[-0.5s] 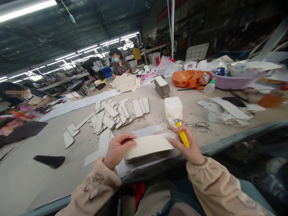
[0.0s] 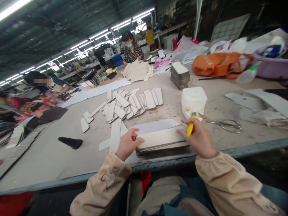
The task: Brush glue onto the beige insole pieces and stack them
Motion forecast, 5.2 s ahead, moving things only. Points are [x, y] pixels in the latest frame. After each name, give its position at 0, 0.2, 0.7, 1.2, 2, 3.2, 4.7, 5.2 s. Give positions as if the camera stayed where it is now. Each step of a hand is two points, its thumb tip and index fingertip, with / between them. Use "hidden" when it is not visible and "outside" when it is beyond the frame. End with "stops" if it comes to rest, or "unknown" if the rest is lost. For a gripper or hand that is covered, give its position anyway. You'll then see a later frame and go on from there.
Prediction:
yellow-handled glue brush: [191, 125] [188, 126] [186, 127] [186, 125] [195, 130] [196, 126] [228, 127] [246, 129]
narrow off-white insole strip: [161, 137] [161, 138] [159, 140] [157, 140] [158, 139] [161, 139] [163, 139] [172, 137]
rounded beige insole piece: [162, 144] [162, 144] [162, 144] [162, 144] [162, 144] [162, 141] [167, 142] [176, 140]
left hand: [143, 139]/[139, 131] [143, 141]/[138, 131] [144, 141]/[139, 132] [144, 140]/[139, 133] [143, 140]/[141, 138] [138, 144]/[138, 138] [143, 143]/[144, 138] [147, 143]/[148, 137]
right hand: [180, 129]/[186, 123] [178, 130]/[183, 123] [179, 130]/[181, 123] [177, 131]/[178, 126] [186, 131]/[188, 127] [182, 130]/[190, 126] [206, 129]/[220, 126] [215, 130]/[232, 126]

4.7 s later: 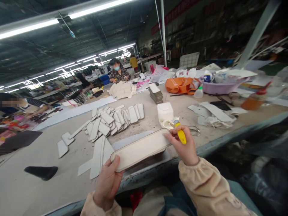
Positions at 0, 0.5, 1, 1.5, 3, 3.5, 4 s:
yellow-handled glue brush: [180, 132] [187, 132] [188, 132] [178, 135] [184, 131] hidden hidden
narrow off-white insole strip: [141, 149] [149, 146] [151, 143] [141, 143] [132, 116] stops
rounded beige insole piece: [141, 151] [148, 148] [151, 145] [141, 143] [132, 117] stops
left hand: [121, 154]/[122, 150] [124, 154]/[126, 149] [121, 151]/[121, 144] [135, 141]/[133, 137] [129, 107]/[130, 108] [122, 129]/[122, 124] [124, 170]/[118, 149]
right hand: [167, 135]/[176, 131] [172, 135]/[182, 131] [172, 134]/[184, 130] [166, 139]/[175, 135] [174, 133]/[180, 132] unknown

